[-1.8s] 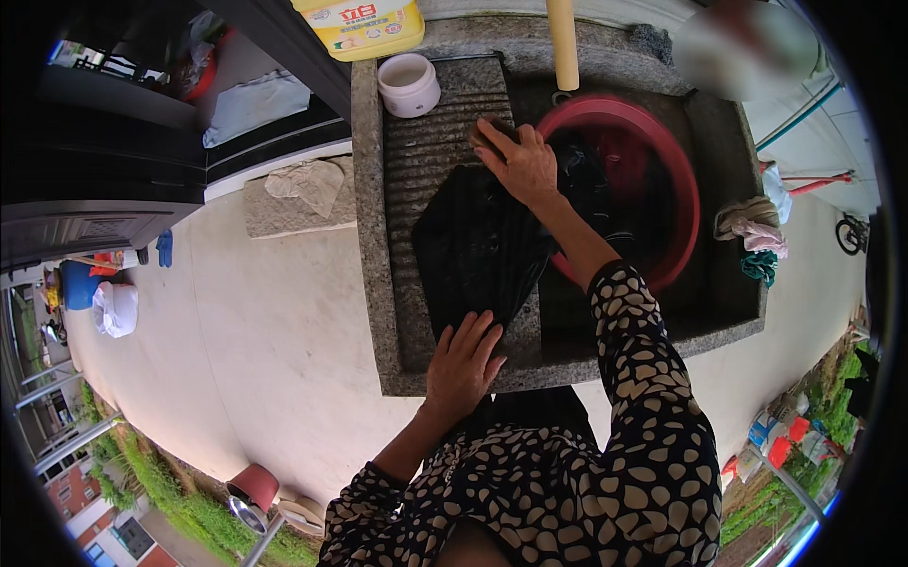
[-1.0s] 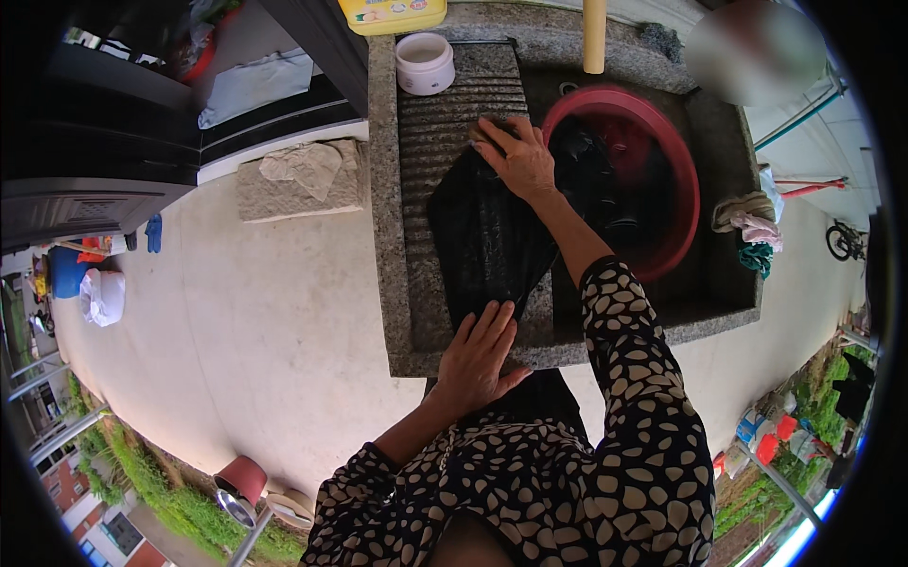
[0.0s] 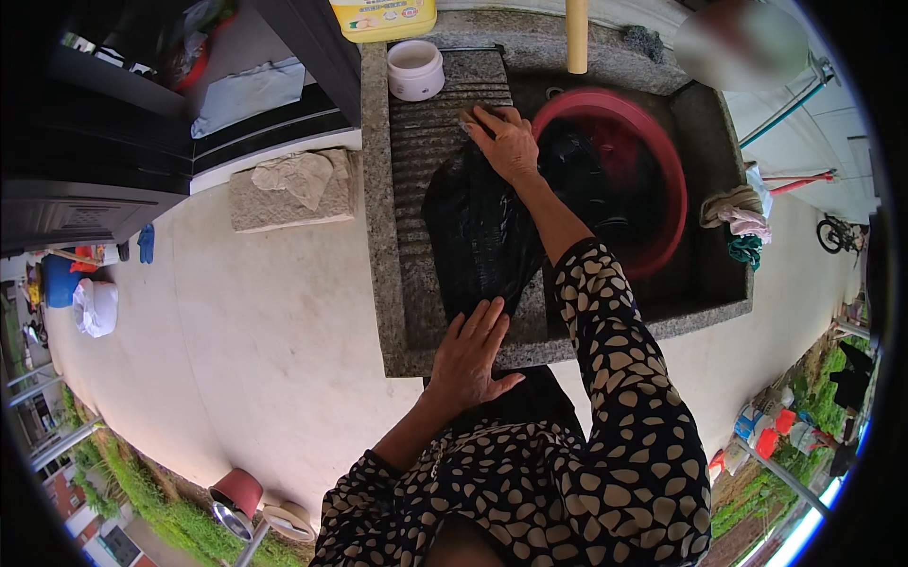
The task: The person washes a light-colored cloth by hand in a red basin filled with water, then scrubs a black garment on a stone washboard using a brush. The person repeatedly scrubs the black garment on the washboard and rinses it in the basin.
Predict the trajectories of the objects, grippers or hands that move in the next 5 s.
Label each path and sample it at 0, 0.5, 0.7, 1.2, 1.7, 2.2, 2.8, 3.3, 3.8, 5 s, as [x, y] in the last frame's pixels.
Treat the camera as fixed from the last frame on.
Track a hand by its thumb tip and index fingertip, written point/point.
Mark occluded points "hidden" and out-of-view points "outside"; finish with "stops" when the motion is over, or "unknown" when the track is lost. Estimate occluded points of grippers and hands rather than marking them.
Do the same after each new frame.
black garment: [482, 234] [484, 228] [478, 213] [478, 188] [482, 250] [504, 216] [568, 241] [493, 243] [479, 238] [490, 238]
wooden scrub brush: [482, 122] [512, 132] [473, 283] [447, 229] [472, 197] [557, 190] [702, 225] [489, 133] [457, 163] [485, 139]
left hand: [519, 375]/[502, 321] [518, 371]/[501, 316] [514, 375]/[497, 320] [510, 375]/[498, 321] [514, 376]/[502, 322] [501, 251]/[476, 232] [468, 275]/[462, 277] [442, 279]/[407, 268] [430, 281]/[414, 273] [429, 321]/[422, 303]
right hand: [465, 146]/[469, 122] [503, 156]/[511, 133] [478, 272]/[470, 239] [451, 263]/[438, 233] [469, 231]/[462, 195] [547, 185]/[541, 167] [707, 228]/[697, 196] [485, 170]/[498, 117] [454, 195]/[448, 165] [474, 172]/[470, 142]

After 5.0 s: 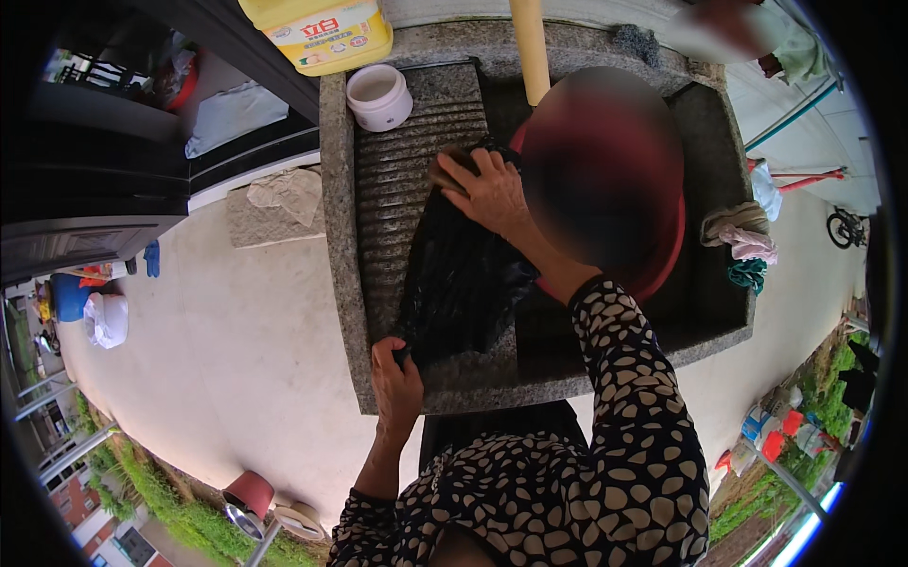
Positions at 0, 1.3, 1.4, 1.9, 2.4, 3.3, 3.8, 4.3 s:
black garment: [461, 276] [499, 285] [508, 295] [449, 314] [448, 316] [459, 301] [454, 289] [431, 335]
wooden scrub brush: [454, 170] [638, 224] [650, 224] [407, 229] [408, 247] [433, 158] [470, 129] [430, 107]
left hand: [403, 359]/[395, 344] [410, 277]/[410, 266] [424, 314]/[422, 302] [383, 314]/[386, 309] [385, 330]/[403, 327] [435, 357]/[426, 353] [425, 352]/[409, 354] [368, 353]/[344, 364]
right hand: [445, 206]/[437, 175] [639, 235]/[635, 182] [652, 240]/[649, 175] [407, 252]/[401, 196] [408, 256]/[398, 226] [432, 182]/[430, 151] [455, 121]/[479, 101] [418, 101]/[420, 90]

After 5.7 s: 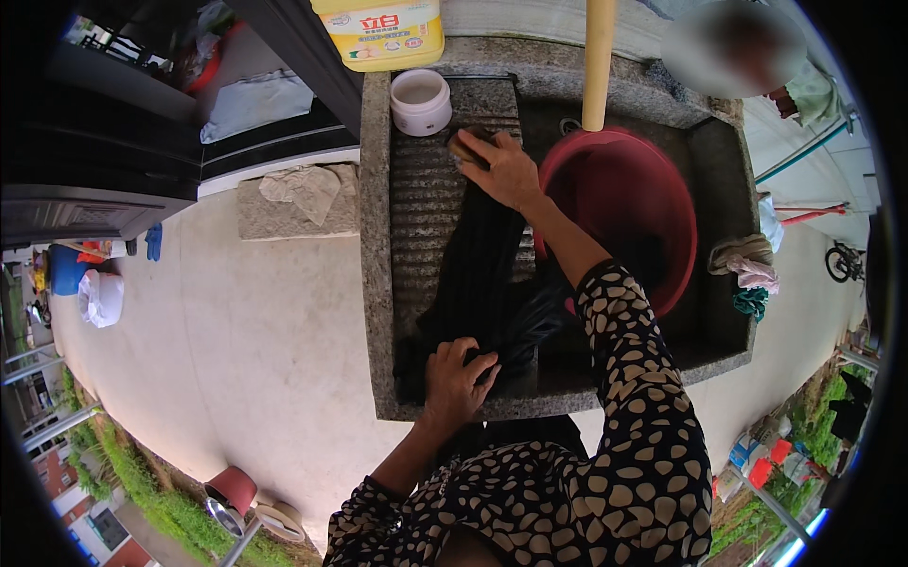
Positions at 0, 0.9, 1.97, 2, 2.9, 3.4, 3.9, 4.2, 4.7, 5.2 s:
black garment: [480, 283] [486, 286] [483, 284] [481, 289] [476, 328] [474, 312] [491, 305] [477, 269] [479, 286] [477, 245]
wooden scrub brush: [471, 149] [467, 163] [482, 152] [482, 152] [482, 152] [482, 152] [482, 152] [482, 152] [482, 152] [450, 304]
left hand: [496, 369]/[494, 358] [500, 365]/[489, 360] [501, 365]/[490, 360] [501, 365]/[491, 359] [492, 388]/[486, 357] [492, 390]/[488, 353] [495, 391]/[499, 354] [491, 390]/[495, 351] [497, 387]/[502, 338] [497, 397]/[501, 350]
right hand: [467, 182]/[461, 148] [464, 187]/[450, 154] [416, 122]/[422, 105] [421, 110]/[426, 101] [465, 301]/[456, 279] [459, 246]/[468, 204] [477, 252]/[478, 209] [463, 352]/[447, 311] [463, 199]/[453, 159] [453, 301]/[427, 279]

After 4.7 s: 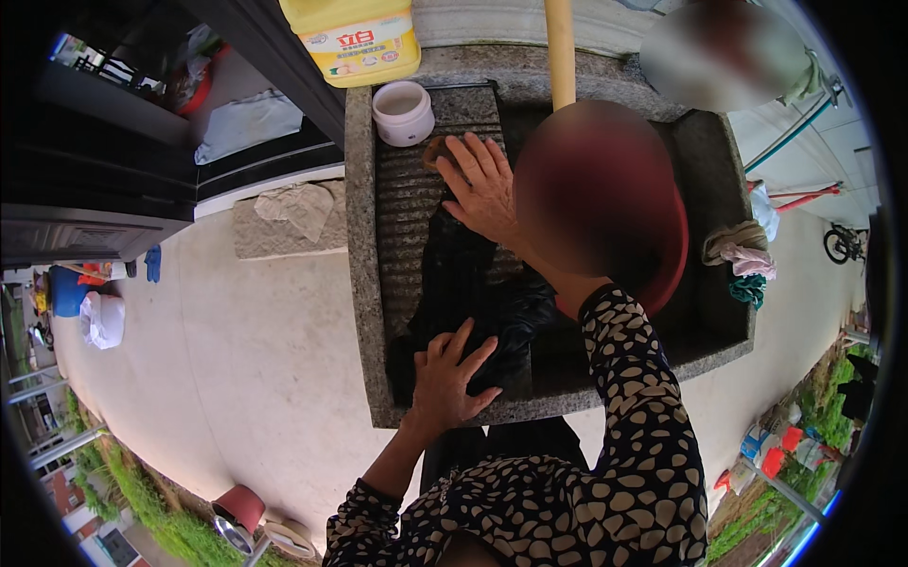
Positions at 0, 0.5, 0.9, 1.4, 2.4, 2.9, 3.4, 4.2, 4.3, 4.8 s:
black garment: [468, 291] [463, 249] [466, 320] [458, 264] [473, 341] [466, 351] [474, 357] [475, 315] [466, 317] [451, 344]
wooden scrub brush: [451, 156] [440, 309] [438, 265] [433, 321] [457, 282] [439, 291] [423, 310] [471, 171] [444, 219] [472, 153]
left hand: [492, 391]/[494, 340] [493, 400]/[494, 353] [494, 405]/[490, 360] [494, 408]/[494, 367] [442, 309]/[419, 286] [425, 343]/[434, 330] [446, 357]/[447, 342] [457, 385]/[447, 361] [448, 378]/[434, 349] [408, 373]/[402, 360]
right hand: [448, 206]/[436, 166] [443, 306]/[415, 286] [439, 255]/[425, 227] [434, 290]/[414, 265] [459, 282]/[441, 254] [441, 291]/[424, 259] [425, 289]/[405, 261] [455, 185]/[457, 153] [444, 227]/[431, 192] [472, 166]/[460, 122]

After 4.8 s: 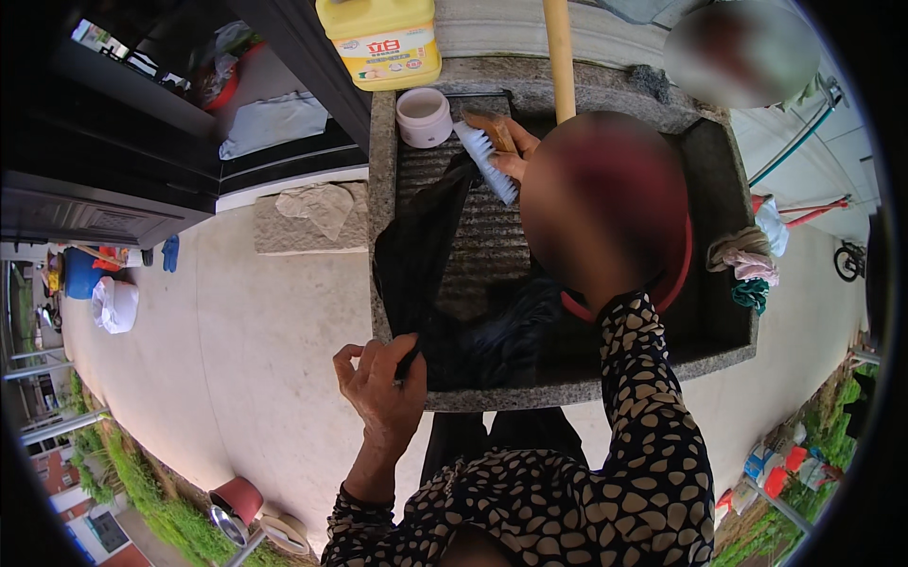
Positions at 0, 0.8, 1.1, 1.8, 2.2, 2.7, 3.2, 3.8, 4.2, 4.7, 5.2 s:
black garment: [461, 326] [490, 301] [494, 290] [493, 307] [501, 297] [493, 284] [497, 303] [508, 289] [504, 289] [502, 295] [490, 307]
wooden scrub brush: [488, 153] [470, 230] [499, 153] [459, 240] [479, 185] [514, 163] [565, 225] [482, 175] [481, 148] [478, 141] [500, 148]
left hand: [418, 350]/[414, 335] [483, 356]/[483, 336] [487, 361]/[490, 343] [493, 361]/[495, 331] [491, 357]/[494, 335] [485, 365]/[475, 358] [467, 286]/[447, 272] [490, 322]/[488, 299] [500, 317]/[483, 325] [477, 304]/[469, 307] [454, 283]/[432, 288]
right hand: [488, 164]/[479, 125] [469, 251]/[456, 218] [486, 176]/[485, 146] [461, 247]/[449, 213] [471, 212]/[466, 180] [518, 146]/[511, 142] [581, 212]/[563, 207] [481, 204]/[477, 174] [474, 175]/[472, 146] [469, 171]/[467, 142] [498, 163]/[509, 137]

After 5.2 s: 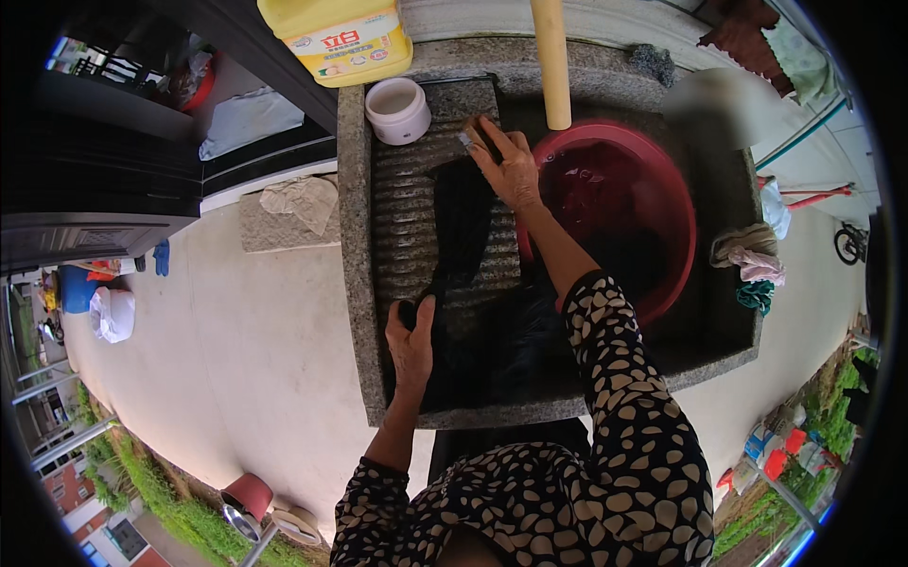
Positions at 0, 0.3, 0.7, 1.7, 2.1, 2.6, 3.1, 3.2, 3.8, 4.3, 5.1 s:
black garment: [475, 319] [495, 323] [483, 338] [486, 324] [492, 319] [501, 353] [464, 242] [473, 303] [483, 286] [480, 287] [455, 297]
wooden scrub brush: [481, 142] [564, 221] [466, 247] [478, 228] [564, 280] [637, 258] [449, 285] [449, 252] [451, 175] [449, 187] [502, 186]
left hand: [435, 297]/[414, 299] [468, 262]/[445, 237] [424, 222]/[444, 220] [440, 321]/[428, 300] [463, 309]/[455, 287] [434, 336]/[420, 350] [461, 357]/[455, 340] [457, 365]/[452, 354] [452, 364]/[460, 354] [449, 384]/[449, 381] [440, 334]/[436, 328]
right hand: [479, 159]/[490, 130] [572, 201]/[563, 193] [469, 263]/[466, 219] [475, 257]/[474, 213] [569, 287]/[570, 256] [636, 269]/[632, 205] [446, 295]/[420, 257] [449, 259]/[425, 228] [445, 201]/[435, 168] [442, 212]/[434, 177] [487, 181]/[515, 150]

